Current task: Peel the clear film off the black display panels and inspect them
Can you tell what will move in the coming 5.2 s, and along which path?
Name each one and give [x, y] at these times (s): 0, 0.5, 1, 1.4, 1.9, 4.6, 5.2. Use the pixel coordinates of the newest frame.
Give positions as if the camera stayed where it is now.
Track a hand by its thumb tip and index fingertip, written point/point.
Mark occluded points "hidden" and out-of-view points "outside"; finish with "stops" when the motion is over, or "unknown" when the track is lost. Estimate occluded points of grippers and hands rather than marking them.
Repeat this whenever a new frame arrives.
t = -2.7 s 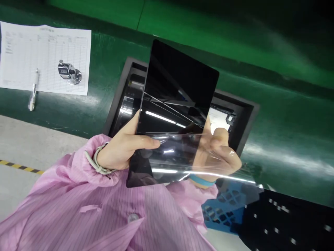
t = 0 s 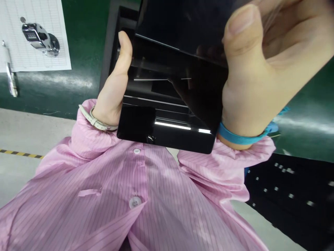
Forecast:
black display panel with clear film: [177, 70] [184, 67] [184, 64] [200, 65] [120, 81] [167, 101] [190, 107]
right hand: [237, 13]/[232, 26] outside/[251, 36] [286, 8]/[268, 38] unknown

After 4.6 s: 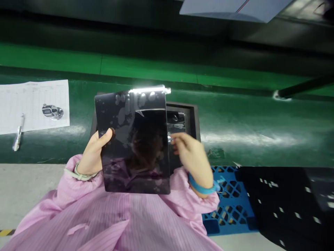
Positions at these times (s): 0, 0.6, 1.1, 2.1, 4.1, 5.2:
black display panel with clear film: [134, 142] [147, 144] [144, 138] [139, 137] [119, 121] hidden
left hand: [113, 129]/[117, 131] [130, 153]/[134, 143] [123, 154]/[129, 145] [114, 157]/[116, 151] [107, 131]/[107, 120] unknown
right hand: [174, 133]/[170, 133] [183, 116]/[185, 118] [186, 185]/[185, 195] [137, 151]/[184, 107] [138, 161]/[132, 163] [164, 89]/[145, 97]

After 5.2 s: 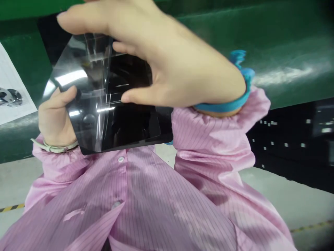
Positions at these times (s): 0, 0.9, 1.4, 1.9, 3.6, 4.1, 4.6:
black display panel with clear film: hidden [107, 88] [108, 80] [114, 86] hidden [146, 106] [159, 99]
black display panel with clear film: [155, 88] [155, 88] hidden hidden [164, 98] [200, 94] [305, 81]

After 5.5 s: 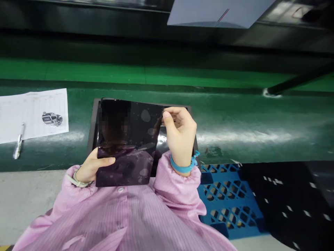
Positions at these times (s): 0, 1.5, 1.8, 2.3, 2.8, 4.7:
black display panel with clear film: [129, 143] [137, 131] [143, 127] [145, 121] [134, 123] [132, 122]
left hand: [118, 157]/[120, 149] [125, 156]/[125, 145] [132, 154]/[126, 136] [134, 153]/[133, 137] [124, 145]/[120, 127] [89, 120]/[95, 116]
right hand: [165, 112]/[162, 111] [160, 128]/[169, 106] [162, 139]/[167, 120] [167, 141]/[169, 128] unknown

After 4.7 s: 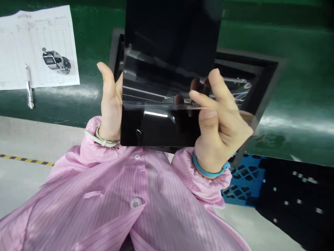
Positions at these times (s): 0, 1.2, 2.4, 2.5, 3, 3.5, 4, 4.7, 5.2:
black display panel with clear film: [168, 73] [167, 72] [222, 111] [217, 110] [214, 111] stops
black display panel with clear film: [140, 103] [140, 103] [140, 103] [140, 103] [140, 103] [137, 106] [142, 102] hidden [69, 11]
black display panel with clear film: hidden hidden hidden hidden hidden hidden hidden [148, 103] [141, 116]
left hand: [97, 63]/[106, 59] [82, 69]/[128, 56] [133, 106]/[130, 87] [124, 112]/[118, 92] [122, 116]/[114, 96] [110, 111]/[104, 99] [125, 91]/[120, 86] unknown
right hand: [205, 108]/[194, 93] [191, 150]/[167, 131] [222, 144]/[223, 130] [222, 144]/[218, 127] [202, 139]/[203, 122] [155, 107]/[168, 92] [155, 106]/[166, 94] [167, 99]/[169, 91] [150, 107]/[160, 91]

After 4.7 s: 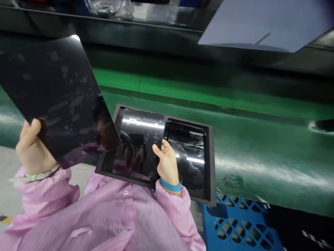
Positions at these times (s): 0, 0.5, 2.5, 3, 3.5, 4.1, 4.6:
black display panel with clear film: [60, 101] [108, 107] [152, 145] hidden hidden [135, 129] [138, 126]
black display panel with clear film: [140, 145] [135, 155] hidden hidden hidden hidden hidden
left hand: [48, 118]/[48, 104] [94, 114]/[96, 114] unknown
right hand: [152, 144]/[154, 138] [142, 148]/[149, 138] [175, 128]/[156, 131] [125, 157]/[119, 154] [115, 174]/[121, 171] [173, 140]/[163, 136] [177, 151]/[172, 141]

